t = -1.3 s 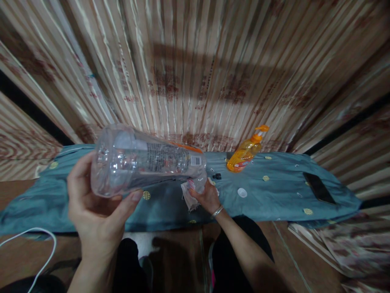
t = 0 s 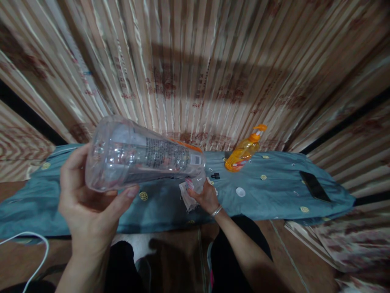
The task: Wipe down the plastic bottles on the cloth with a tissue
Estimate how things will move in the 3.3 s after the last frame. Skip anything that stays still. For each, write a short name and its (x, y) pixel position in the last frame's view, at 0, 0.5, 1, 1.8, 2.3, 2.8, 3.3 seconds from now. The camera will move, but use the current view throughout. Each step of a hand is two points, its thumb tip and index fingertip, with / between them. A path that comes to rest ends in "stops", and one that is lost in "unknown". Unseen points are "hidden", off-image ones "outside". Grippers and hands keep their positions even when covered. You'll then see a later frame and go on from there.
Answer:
large clear plastic bottle: (143, 157) (142, 156) (139, 155) (138, 152) (138, 151) stops
left hand: (141, 191)/(88, 147) (140, 189)/(87, 145) (138, 188)/(85, 141) (141, 190)/(86, 137) (141, 191)/(84, 137) (140, 194)/(81, 137) (143, 192)/(83, 133)

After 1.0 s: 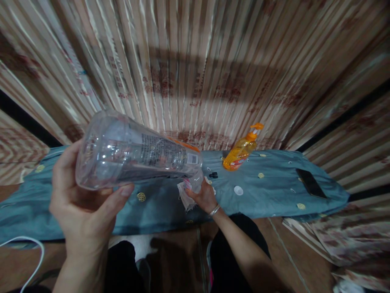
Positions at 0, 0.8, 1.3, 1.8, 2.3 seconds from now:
left hand: (135, 189)/(80, 142) (139, 190)/(81, 138) (139, 191)/(78, 137) (137, 194)/(75, 137) (140, 193)/(78, 133)

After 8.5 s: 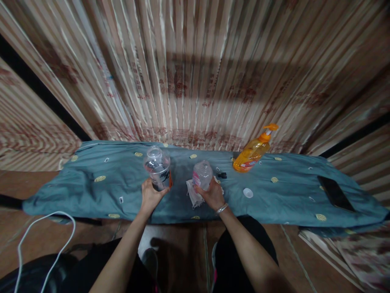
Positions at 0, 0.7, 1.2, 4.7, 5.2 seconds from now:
small clear bottle with pink label: (202, 177) (201, 176) (199, 175) (193, 179) (192, 181)
white tissue: (194, 195) (194, 193) (204, 193) (206, 180) (199, 163)
left hand: (163, 179)/(156, 174) (190, 199)/(175, 180) (201, 176)/(197, 170) (188, 182)/(183, 175) (199, 186)/(190, 174)
right hand: (194, 186)/(200, 177) (191, 188)/(199, 171) (208, 191)/(208, 178) (200, 171)/(195, 181) (201, 166)/(192, 170)

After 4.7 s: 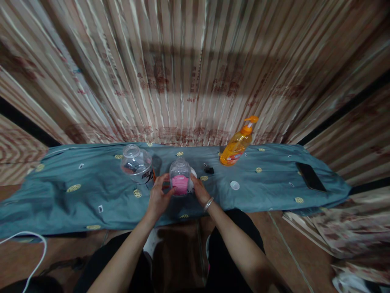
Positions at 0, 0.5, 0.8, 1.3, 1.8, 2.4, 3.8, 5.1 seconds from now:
white tissue: (193, 178) (183, 162) (192, 172) (198, 186) stops
black bottle cap: (209, 169) (209, 169) (209, 169) (208, 168) (199, 157) (187, 165) (185, 168) (183, 168)
left hand: (175, 182)/(170, 175) (187, 185)/(177, 173) (183, 181)/(178, 174) (187, 184)/(178, 173) (186, 180)/(182, 174) stops
right hand: (186, 169)/(182, 180) (186, 165)/(177, 170) (189, 172)/(186, 181) (211, 175)/(206, 168) (191, 161)/(193, 156) (184, 173)/(178, 166) (182, 173)/(179, 170) (180, 174)/(180, 168)

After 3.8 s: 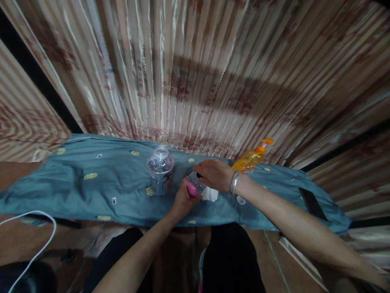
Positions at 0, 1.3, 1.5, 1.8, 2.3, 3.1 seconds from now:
white tissue: (210, 194) (210, 194) (210, 194) (210, 194) (210, 194) (210, 183)
right hand: (197, 179)/(194, 175) (195, 179)/(195, 173) (196, 176)/(199, 173) (193, 176)/(197, 174) (193, 177)/(197, 175) (200, 174)/(204, 177)

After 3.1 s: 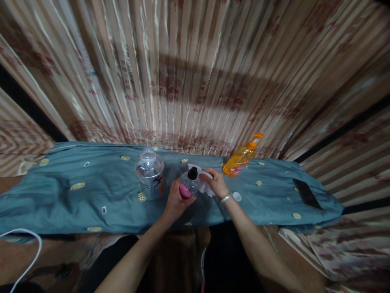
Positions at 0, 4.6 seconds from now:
small clear bottle with pink label: (188, 184) (209, 192)
black bottle cap: (193, 173) (217, 182)
left hand: (190, 188)/(185, 180) (214, 210)/(201, 176)

